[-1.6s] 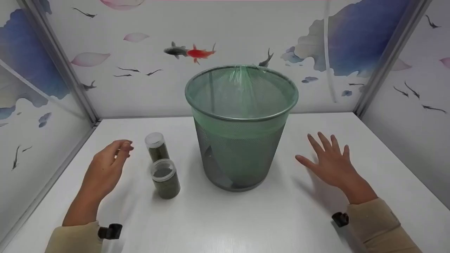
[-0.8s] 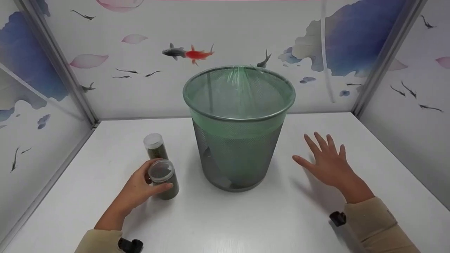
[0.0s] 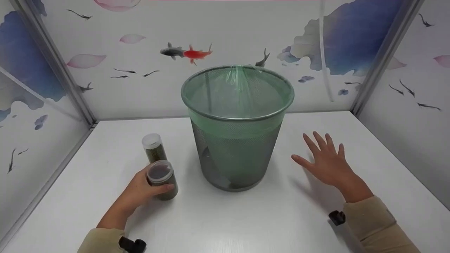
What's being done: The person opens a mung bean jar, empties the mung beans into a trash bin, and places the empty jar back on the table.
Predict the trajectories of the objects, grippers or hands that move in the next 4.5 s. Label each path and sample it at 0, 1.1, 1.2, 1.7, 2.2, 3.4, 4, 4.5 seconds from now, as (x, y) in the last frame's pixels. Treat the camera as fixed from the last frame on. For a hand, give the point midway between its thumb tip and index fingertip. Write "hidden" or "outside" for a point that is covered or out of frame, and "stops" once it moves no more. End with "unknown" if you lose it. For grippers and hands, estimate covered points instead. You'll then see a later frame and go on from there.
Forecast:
wide clear jar of mung beans: (164, 183) (208, 198) (214, 200) (233, 205) (234, 208) stops
clear round jar lid: (160, 171) (206, 186) (212, 188) (233, 194) (234, 197) stops
left hand: (174, 173) (221, 193) (226, 195) (246, 202) stops

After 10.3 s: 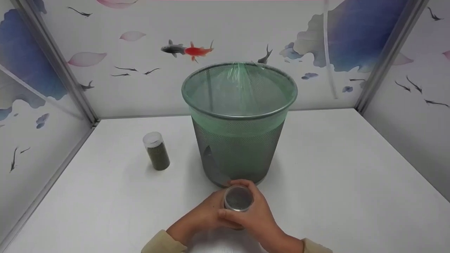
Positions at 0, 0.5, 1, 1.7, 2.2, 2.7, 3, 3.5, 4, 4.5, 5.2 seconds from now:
right hand: (228, 194) (228, 199) (228, 200) (227, 204) (231, 194) (231, 195) (231, 197) stops

